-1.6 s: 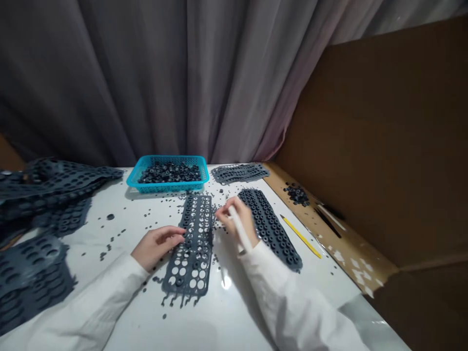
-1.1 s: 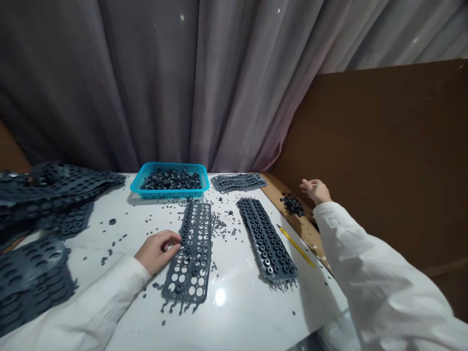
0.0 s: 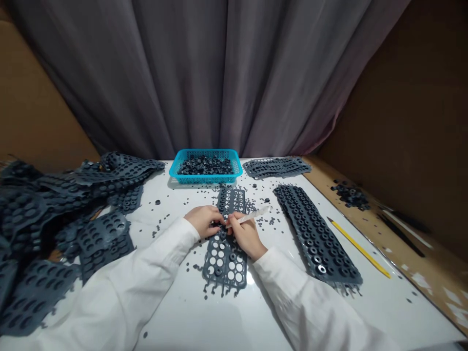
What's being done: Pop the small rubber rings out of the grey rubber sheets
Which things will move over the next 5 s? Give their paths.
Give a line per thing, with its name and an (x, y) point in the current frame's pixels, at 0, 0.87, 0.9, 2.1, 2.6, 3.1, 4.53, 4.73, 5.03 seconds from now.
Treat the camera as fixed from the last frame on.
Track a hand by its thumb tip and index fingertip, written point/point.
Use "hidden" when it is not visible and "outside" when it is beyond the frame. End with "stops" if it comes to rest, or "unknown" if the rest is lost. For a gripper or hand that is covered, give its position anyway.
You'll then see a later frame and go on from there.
white stick tool: (250, 216) (250, 216) (250, 216) (257, 221) (269, 214) (262, 234) hidden (354, 164) (269, 202)
left hand: (219, 228)/(224, 226) (221, 220)/(220, 223) (218, 215)/(217, 218) (215, 213)/(209, 210) (224, 207)/(221, 221) (230, 218)/(227, 215) (223, 275)/(224, 281) (229, 286)/(233, 291) (215, 232)/(217, 228)
right hand: (230, 214)/(227, 228) (230, 216)/(228, 229) (230, 216)/(228, 229) (229, 214)/(227, 214) (238, 212)/(236, 209) (233, 218)/(238, 213) unknown

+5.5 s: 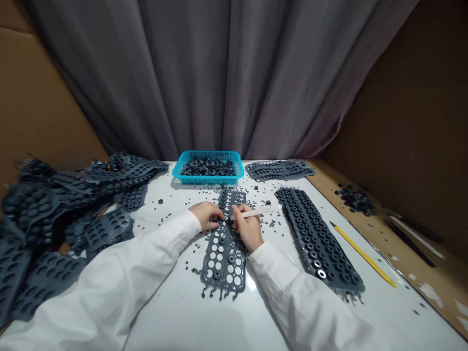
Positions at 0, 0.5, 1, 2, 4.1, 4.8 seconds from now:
white stick tool: (253, 213) (250, 222) (247, 223) (254, 223) (357, 163) (252, 214)
left hand: (218, 226)/(224, 221) (220, 224)/(222, 222) (220, 224)/(222, 222) (208, 205)/(206, 205) (218, 220)/(222, 215) (218, 218)/(224, 216)
right hand: (233, 207)/(235, 217) (229, 214)/(232, 224) (228, 216)/(232, 225) (231, 214)/(233, 223) (337, 156)/(331, 164) (232, 213)/(233, 217)

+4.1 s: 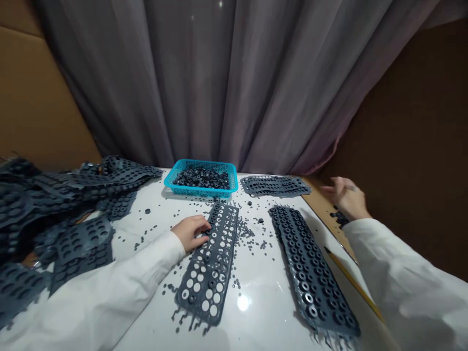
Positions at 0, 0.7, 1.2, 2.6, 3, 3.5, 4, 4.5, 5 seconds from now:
white stick tool: (351, 188) (241, 234) (240, 237) (242, 242) (245, 244) (242, 238) (239, 240) (245, 235) (244, 230)
left hand: (205, 237)/(210, 231) (206, 234)/(213, 232) (205, 230)/(213, 232) (207, 217)/(205, 216) (204, 214)/(205, 214) (210, 227)/(213, 224) (213, 226)/(212, 232) (204, 201)/(204, 204) (203, 205)/(205, 205)
right hand: (332, 179)/(326, 186) (221, 230)/(221, 235) (221, 231)/(221, 236) (222, 234)/(221, 240) (223, 232)/(222, 234) (223, 230)/(224, 234) (223, 232)/(224, 236) (226, 226)/(227, 228) (226, 222)/(227, 226)

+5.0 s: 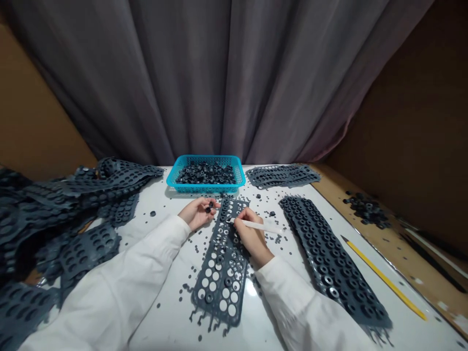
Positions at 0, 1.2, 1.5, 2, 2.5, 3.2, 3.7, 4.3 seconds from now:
left hand: (212, 203)/(214, 203) (223, 218)/(222, 222) (223, 216)/(222, 221) (210, 191)/(207, 190) (184, 186)/(180, 188) (199, 193)/(198, 194) (209, 188)/(204, 185) (223, 217)/(227, 212)

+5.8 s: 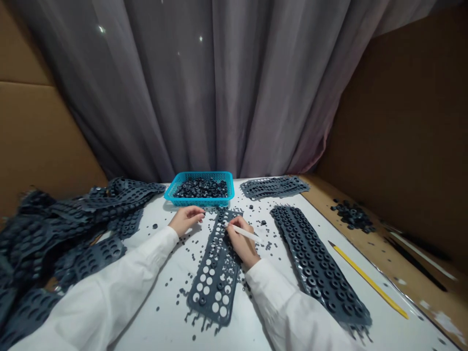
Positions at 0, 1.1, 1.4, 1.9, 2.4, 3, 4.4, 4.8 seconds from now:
white stick tool: (246, 233) (253, 268) (242, 240) (240, 242) (241, 242) (245, 240) (243, 241) (247, 240)
grey rubber sheet with open holes: (219, 263) (216, 317) (223, 306) (222, 308) (222, 304) (220, 303) (220, 303) (221, 299)
left hand: (204, 214)/(203, 212) (202, 232)/(201, 231) (211, 247)/(214, 242) (214, 249)/(219, 247) (216, 242)/(217, 244) (206, 227)/(206, 229) (203, 203)/(202, 205) (201, 189)/(199, 189)
right hand: (230, 223)/(229, 225) (236, 258)/(222, 253) (231, 236)/(224, 241) (230, 240)/(224, 247) (230, 241)/(225, 249) (231, 236)/(225, 240) (231, 238)/(227, 246) (233, 233)/(226, 234)

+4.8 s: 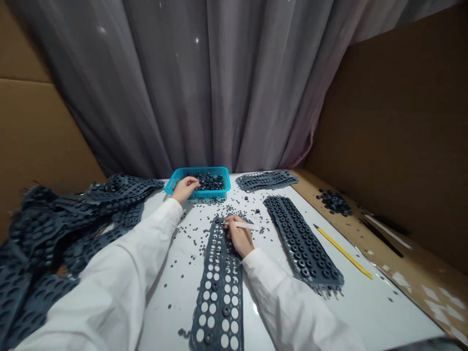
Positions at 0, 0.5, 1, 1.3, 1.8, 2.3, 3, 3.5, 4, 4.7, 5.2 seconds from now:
white stick tool: (244, 225) (243, 225) (241, 226) (242, 226) (241, 228) (244, 230) (311, 236) (331, 288) (312, 222) (286, 132) (261, 321)
grey rubber sheet with open holes: (222, 276) (222, 272) (221, 279) (221, 280) (222, 276) (223, 270) (219, 273) (185, 254) (181, 248) (179, 252) (180, 253)
grey rubber sheet full of rings: (301, 240) (301, 240) (301, 240) (301, 240) (301, 240) (301, 240) (301, 240) (296, 237) (283, 220) (264, 196) (230, 249)
left hand: (200, 182)/(198, 183) (216, 217)/(218, 214) (217, 225)/(221, 223) (216, 221)/(219, 224) (211, 196)/(211, 195) (205, 180)/(204, 181) (223, 223)/(220, 222) (183, 218)/(181, 208) (194, 300)/(216, 298) (199, 305)/(213, 289) (201, 298)/(214, 290)
right hand: (231, 220)/(225, 222) (230, 220)/(224, 222) (230, 221)/(224, 223) (230, 220)/(223, 223) (230, 221)/(223, 225) (232, 217)/(225, 218) (291, 221)/(292, 222) (321, 262)/(319, 270) unknown

